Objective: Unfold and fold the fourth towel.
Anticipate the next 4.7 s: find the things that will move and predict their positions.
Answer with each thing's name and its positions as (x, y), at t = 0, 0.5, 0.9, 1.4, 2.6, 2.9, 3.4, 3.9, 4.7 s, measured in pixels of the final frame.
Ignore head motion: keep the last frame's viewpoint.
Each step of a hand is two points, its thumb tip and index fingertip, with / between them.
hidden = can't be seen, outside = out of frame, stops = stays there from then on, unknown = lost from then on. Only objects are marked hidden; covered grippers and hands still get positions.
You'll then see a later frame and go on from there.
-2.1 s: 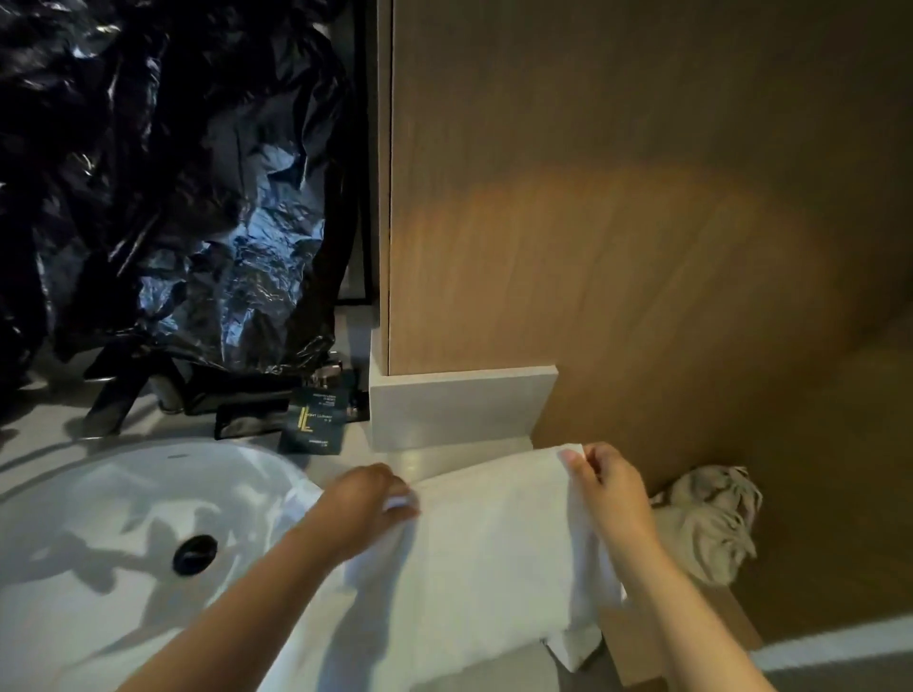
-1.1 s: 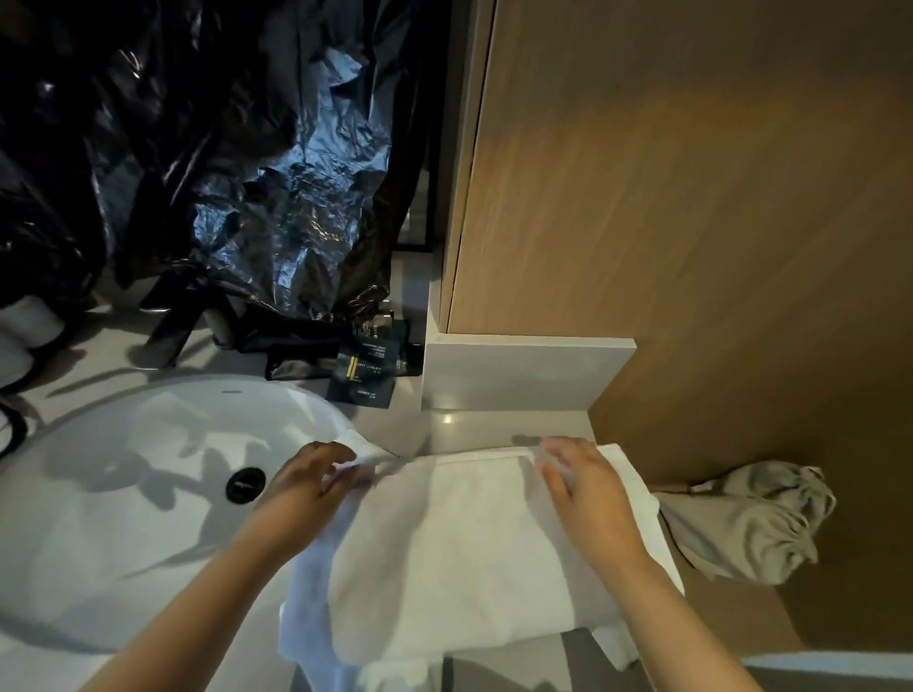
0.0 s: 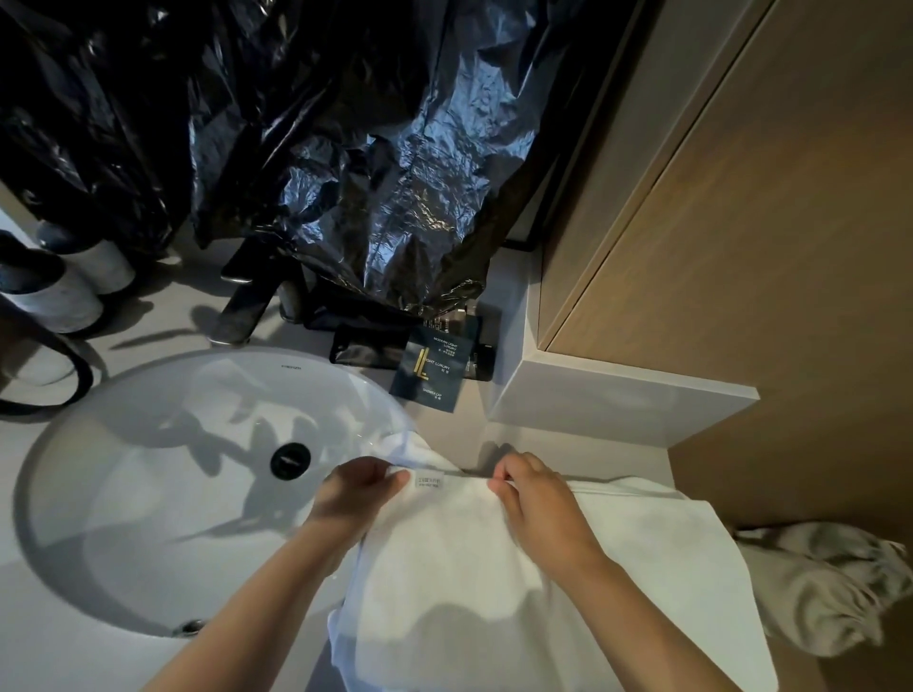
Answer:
white towel: (528, 599) (532, 597) (533, 592) (536, 581) (539, 589) (534, 597) (533, 588) (551, 586) (566, 602)
left hand: (400, 470)/(392, 492) (394, 474)/(378, 502) (396, 478)/(385, 507) (396, 448)/(383, 493) (367, 533)/(379, 565) (361, 573)/(343, 601) (384, 487)/(378, 513) (406, 451)/(397, 466) (468, 441)/(440, 466)
right hand: (494, 475)/(500, 486) (491, 479)/(508, 499) (527, 471)/(552, 494) (532, 462)/(553, 485) (533, 462)/(536, 471) (532, 463)/(534, 469) (567, 480)/(566, 475) (627, 493)/(621, 472) (535, 468)/(527, 435)

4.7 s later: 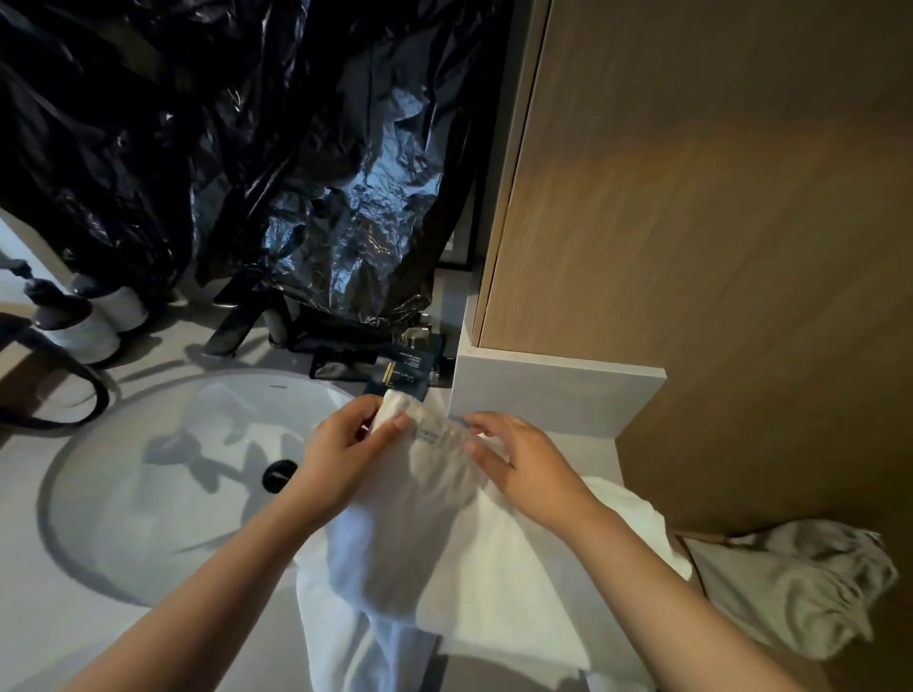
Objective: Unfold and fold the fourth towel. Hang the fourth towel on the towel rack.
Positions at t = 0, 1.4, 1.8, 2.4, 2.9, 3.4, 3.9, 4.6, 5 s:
white towel: (492, 549) (523, 415) (498, 504) (482, 527) (485, 536) (497, 512) (565, 421) hidden hidden
left hand: (404, 415)/(382, 438) (376, 373)/(359, 363) (341, 511)/(332, 497) (349, 537)/(338, 544) (355, 557)/(350, 575) (332, 486)/(345, 481) (415, 137)/(439, 202) unknown
right hand: (465, 440)/(464, 417) (605, 403)/(611, 394) (553, 574)/(558, 559) (493, 504)/(495, 489) (433, 459)/(448, 440) (464, 392)/(493, 400) (786, 256)/(738, 275) unknown

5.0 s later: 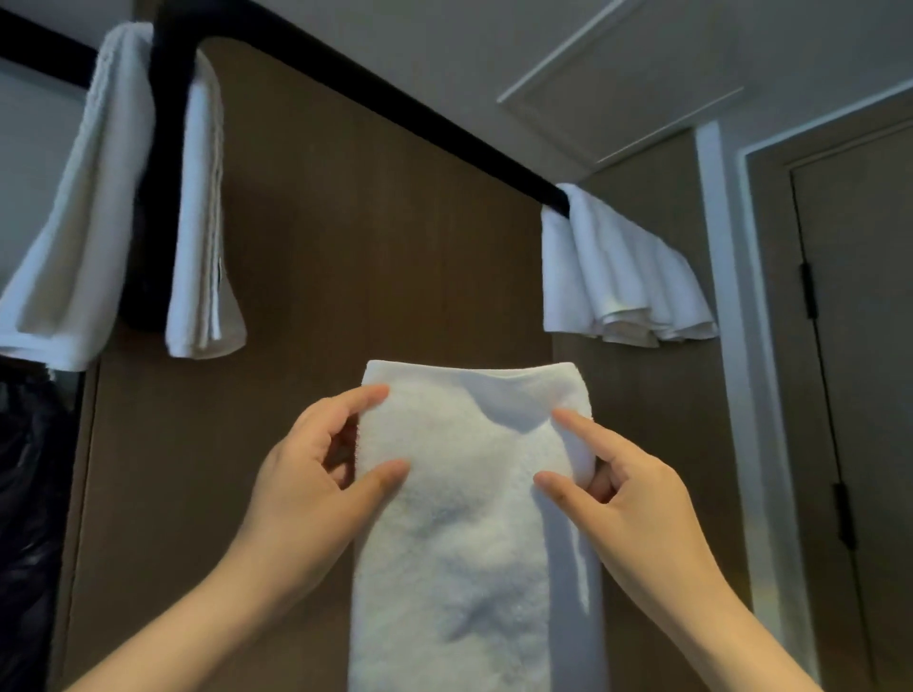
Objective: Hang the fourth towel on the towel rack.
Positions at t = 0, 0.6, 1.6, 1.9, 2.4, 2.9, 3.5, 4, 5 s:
white towel: (478, 556) (541, 359) (504, 289) (494, 286) (480, 286) (479, 285) (511, 282) (485, 274) (480, 263)
left hand: (407, 469)/(388, 391) (498, 234)/(513, 193) (504, 112)/(498, 72) (502, 105)/(489, 66) (487, 94)/(432, 132) (472, 84)/(423, 125) (500, 131)/(459, 92) (484, 139)/(478, 95) (467, 85)/(436, 71)
right hand: (535, 476)/(552, 407) (598, 296)/(649, 219) (551, 165)/(589, 114) (543, 162)/(575, 118) (544, 155)/(540, 190) (538, 143)/(527, 171) (521, 151)/(530, 181) (526, 143)/(523, 184) (565, 189)/(558, 208)

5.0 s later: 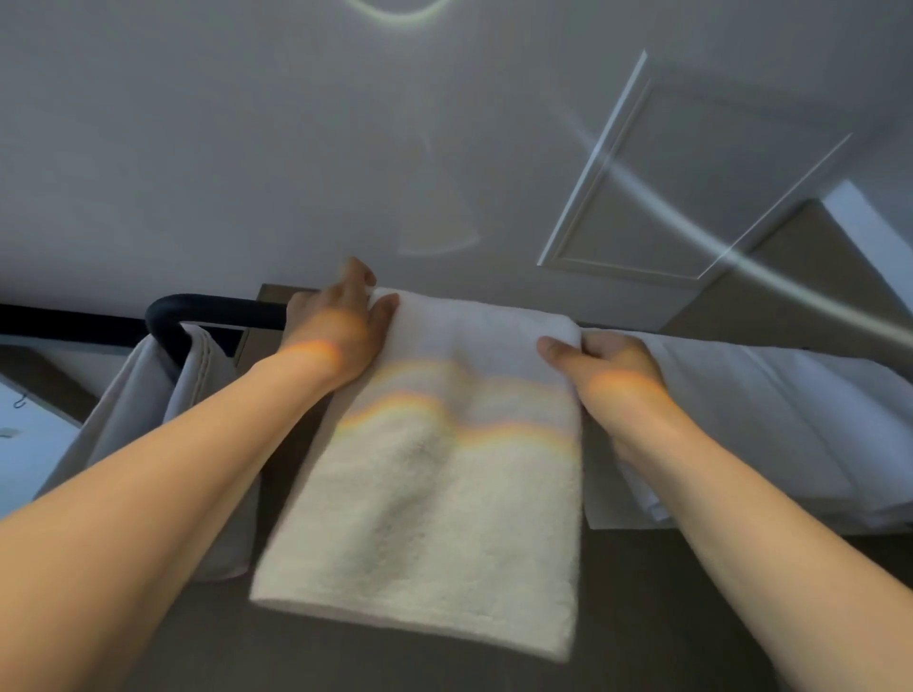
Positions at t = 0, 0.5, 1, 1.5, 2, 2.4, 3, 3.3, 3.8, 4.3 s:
white towel: (449, 449) (489, 431) (484, 439) (479, 394) (478, 401) (478, 398) (471, 406) (463, 408) (489, 407) (478, 410)
left hand: (389, 282)/(370, 279) (433, 286)/(387, 320) (428, 410)/(409, 393) (400, 325)/(399, 328) (408, 332)/(378, 385) (423, 407)/(429, 430) (417, 438)/(419, 454) (398, 457)/(389, 479) (435, 460)/(430, 485) (400, 581)/(380, 558)
right hand: (539, 340)/(543, 363) (507, 314)/(523, 326) (510, 336)/(530, 308) (547, 343)/(553, 360) (553, 342)/(574, 374) (552, 330)/(575, 362) (553, 461)/(553, 468) (547, 474)/(535, 471) (579, 469)/(586, 476) (578, 560)/(598, 546)

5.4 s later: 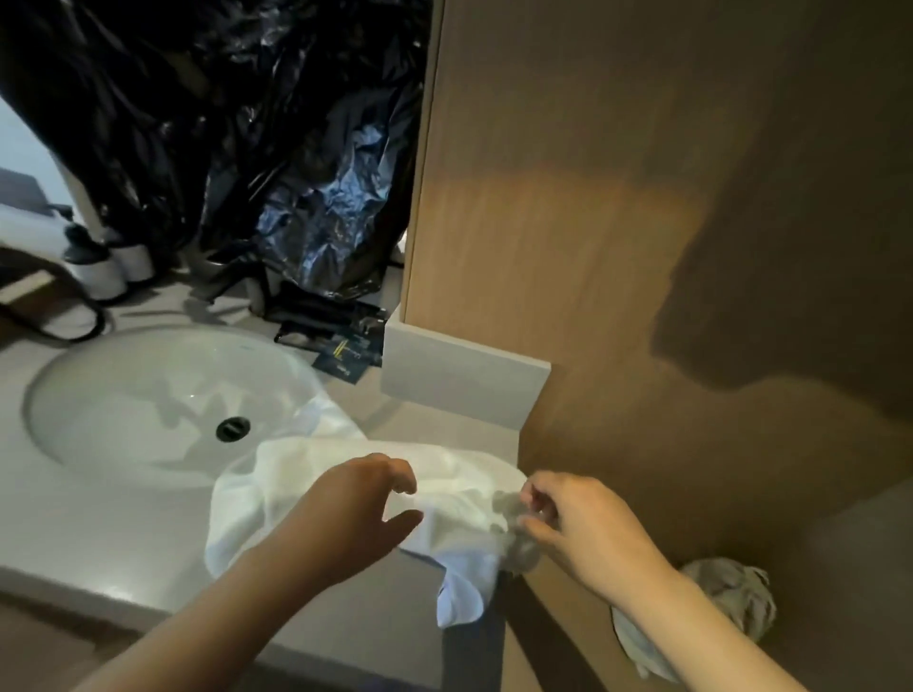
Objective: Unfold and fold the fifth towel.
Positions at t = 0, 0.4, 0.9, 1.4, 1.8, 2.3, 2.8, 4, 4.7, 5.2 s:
white towel: (407, 485) (407, 485) (407, 485) (407, 485) (407, 485) (391, 483) (384, 492) (387, 447) (366, 459) (355, 440)
left hand: (423, 511)/(419, 487) (368, 562)/(360, 546) (293, 537)/(287, 525) (232, 513)/(235, 499) (231, 512)/(230, 494) (241, 502)/(231, 483) (224, 472)/(211, 489) (243, 380)/(241, 398) (302, 420)/(315, 394) (238, 362)/(231, 383)
right hand: (518, 519)/(526, 517) (445, 529)/(445, 519) (397, 517)/(399, 506) (327, 509)/(337, 511) (324, 508)/(334, 508) (297, 511)/(303, 495) (267, 545)/(274, 513) (336, 442)/(335, 459) (329, 385)/(331, 406) (360, 422)/(388, 449)

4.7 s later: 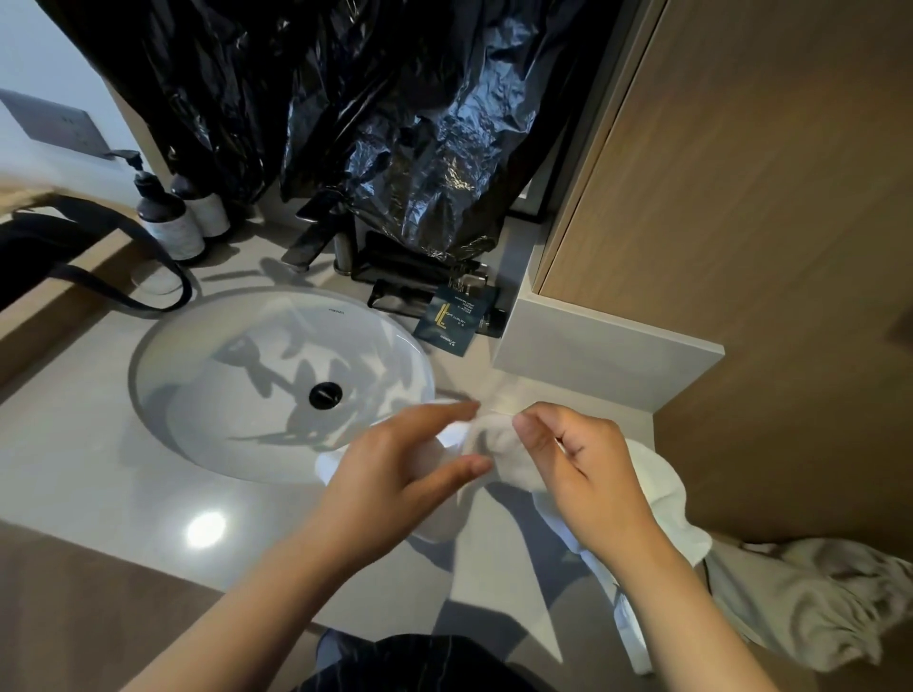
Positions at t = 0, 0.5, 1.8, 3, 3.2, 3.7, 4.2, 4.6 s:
white towel: (514, 464) (499, 442) (517, 424) (535, 436) (532, 436) (516, 434) (504, 421) (517, 428)
left hand: (490, 458)/(486, 413) (395, 375)/(384, 398) (417, 343)/(418, 360) (520, 361)/(522, 378) (489, 342)/(491, 359) (542, 338)/(548, 355) (497, 316)/(507, 335) (501, 310)/(511, 327)
right hand: (521, 413)/(506, 427) (552, 455)/(576, 480) (634, 430)/(628, 421) (641, 437)/(637, 410) (664, 447)/(657, 434) (541, 445)/(549, 417) (550, 416)/(549, 413) (537, 469)/(537, 456)

